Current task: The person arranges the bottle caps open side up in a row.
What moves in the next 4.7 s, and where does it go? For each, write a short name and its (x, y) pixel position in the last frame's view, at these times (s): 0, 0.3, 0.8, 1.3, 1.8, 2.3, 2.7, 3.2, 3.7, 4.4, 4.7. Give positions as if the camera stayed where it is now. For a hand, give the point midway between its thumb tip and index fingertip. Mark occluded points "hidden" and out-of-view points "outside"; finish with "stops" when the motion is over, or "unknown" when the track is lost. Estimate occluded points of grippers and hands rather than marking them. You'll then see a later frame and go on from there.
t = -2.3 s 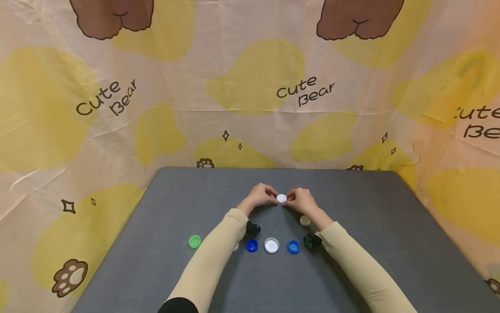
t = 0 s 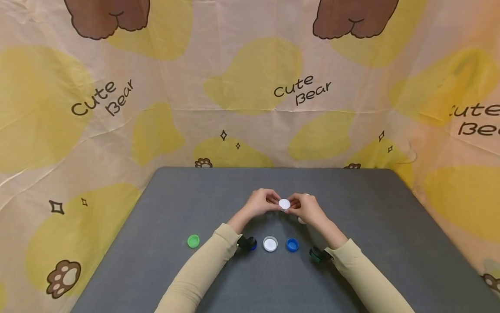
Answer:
white cap with clear rim: (284, 204) (287, 210) (291, 217) (295, 223) (299, 228) (305, 231) (309, 233) (312, 232) stops
left hand: (278, 205) (280, 210) (285, 217) (290, 224) (294, 230) (300, 233) (304, 235) (307, 236) (308, 233) (308, 234) (310, 239)
right hand: (283, 207) (285, 213) (290, 220) (294, 227) (299, 232) (304, 234) (309, 236) (314, 234) (314, 234) (312, 234) (313, 239)

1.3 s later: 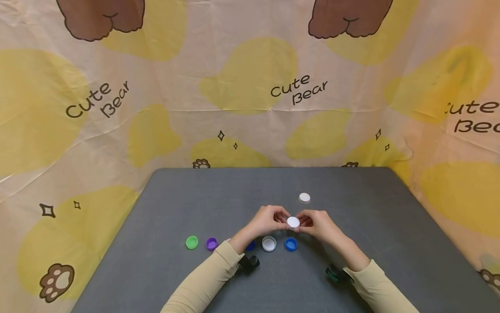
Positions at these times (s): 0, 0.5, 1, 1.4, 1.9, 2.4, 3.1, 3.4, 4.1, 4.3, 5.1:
white cap with clear rim: (293, 223) (297, 228) (303, 231) (307, 232) (310, 232) (310, 232) (309, 233) (311, 235) (311, 240) (311, 242) (310, 245)
left hand: (288, 223) (292, 230) (298, 233) (302, 235) (305, 235) (306, 233) (306, 234) (308, 238) (308, 243) (308, 244) (305, 246)
right hand: (292, 226) (297, 232) (302, 234) (307, 235) (311, 234) (312, 234) (310, 234) (311, 238) (312, 245) stops

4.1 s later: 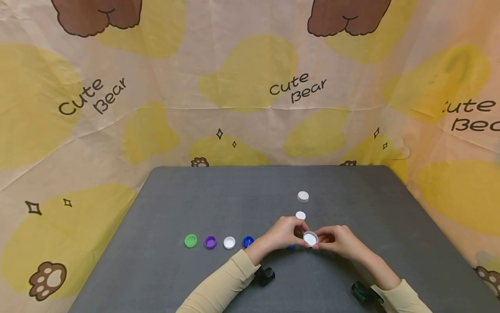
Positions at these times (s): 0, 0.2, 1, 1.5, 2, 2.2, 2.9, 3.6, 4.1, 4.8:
small white bottle cap: (300, 216) (300, 216) (300, 216) (300, 216) (300, 216) (300, 216) (300, 216) (300, 216) (302, 215) (309, 222)
left hand: (307, 241) (307, 242) (304, 244) (304, 241) (297, 220) (296, 216) (296, 217) (296, 218) (298, 217) (305, 224)
right hand: (311, 243) (311, 244) (310, 244) (312, 242) (310, 225) (307, 220) (299, 218) (298, 218) (300, 218) (306, 224)

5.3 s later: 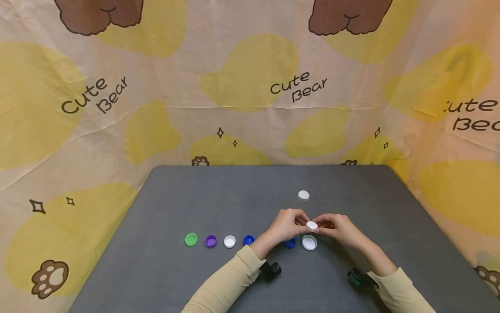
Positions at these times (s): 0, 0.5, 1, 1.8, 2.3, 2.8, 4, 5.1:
small white bottle cap: (312, 225) (317, 227) (320, 228) (322, 229) (322, 230) (320, 229) (327, 234) (329, 240)
left hand: (308, 227) (314, 228) (316, 229) (320, 230) (319, 232) (319, 231) (324, 237) (326, 243)
right hand: (310, 227) (316, 228) (321, 229) (323, 231) (322, 231) (323, 230) (328, 238) (331, 244)

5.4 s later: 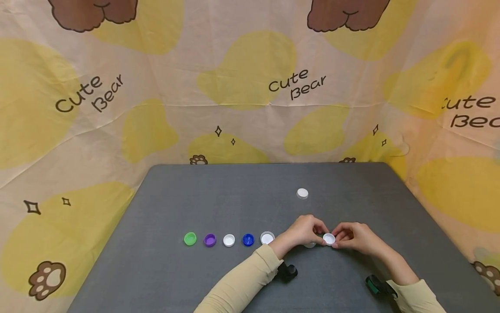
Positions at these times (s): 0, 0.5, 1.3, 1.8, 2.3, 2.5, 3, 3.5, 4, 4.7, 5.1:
white cap with clear rim: (302, 193) (302, 193) (302, 193) (302, 193) (302, 194) (303, 194) (303, 194) (304, 192) (307, 193) (315, 208) (320, 215)
left hand: (325, 240) (324, 239) (307, 207) (299, 193) (295, 193) (295, 194) (297, 195) (299, 192) (303, 193) (311, 209) (316, 217)
right hand: (331, 242) (332, 242) (325, 209) (313, 195) (306, 194) (303, 195) (302, 196) (303, 193) (306, 195) (315, 210) (320, 218)

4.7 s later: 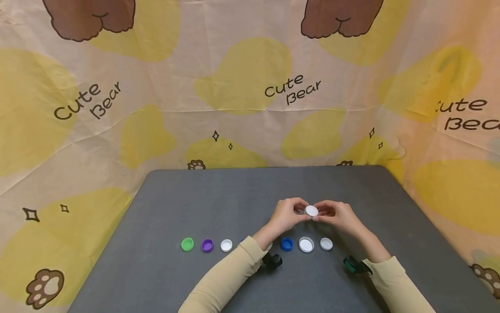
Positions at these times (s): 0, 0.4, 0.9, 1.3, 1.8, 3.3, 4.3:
white cap with clear rim: (312, 211) (317, 218) (324, 225) (329, 228) (334, 230) (335, 232) (344, 238)
left hand: (308, 212) (313, 221) (320, 227) (326, 231) (328, 231) (333, 233) (340, 240)
right hand: (312, 213) (317, 221) (325, 227) (332, 229) (337, 231) (337, 231) (345, 241)

